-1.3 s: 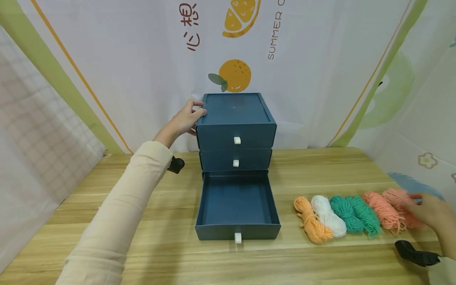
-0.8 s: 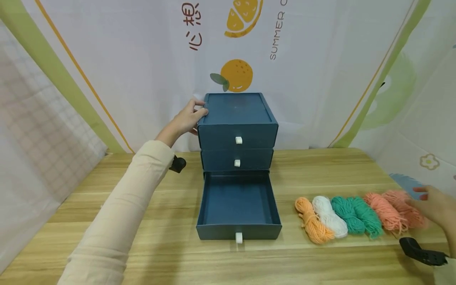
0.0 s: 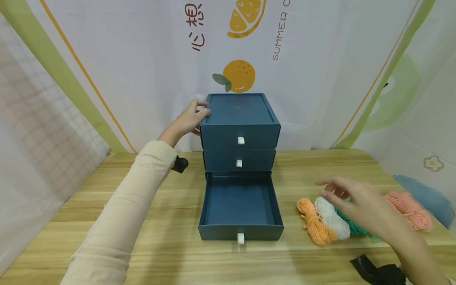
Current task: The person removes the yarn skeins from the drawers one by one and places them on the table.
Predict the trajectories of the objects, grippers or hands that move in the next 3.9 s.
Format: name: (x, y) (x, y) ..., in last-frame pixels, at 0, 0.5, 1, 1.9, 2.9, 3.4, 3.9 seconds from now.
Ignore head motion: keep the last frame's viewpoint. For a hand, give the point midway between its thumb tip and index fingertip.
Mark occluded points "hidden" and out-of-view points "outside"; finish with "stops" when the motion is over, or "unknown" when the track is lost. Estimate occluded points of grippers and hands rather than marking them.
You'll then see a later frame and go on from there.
dark blue drawer with white handle: (241, 210) (241, 210) (240, 210) (240, 207) (239, 188) (238, 182) (238, 180)
right hand: (315, 190) (246, 248) (236, 247) (232, 239) (232, 201) (231, 190) (231, 187)

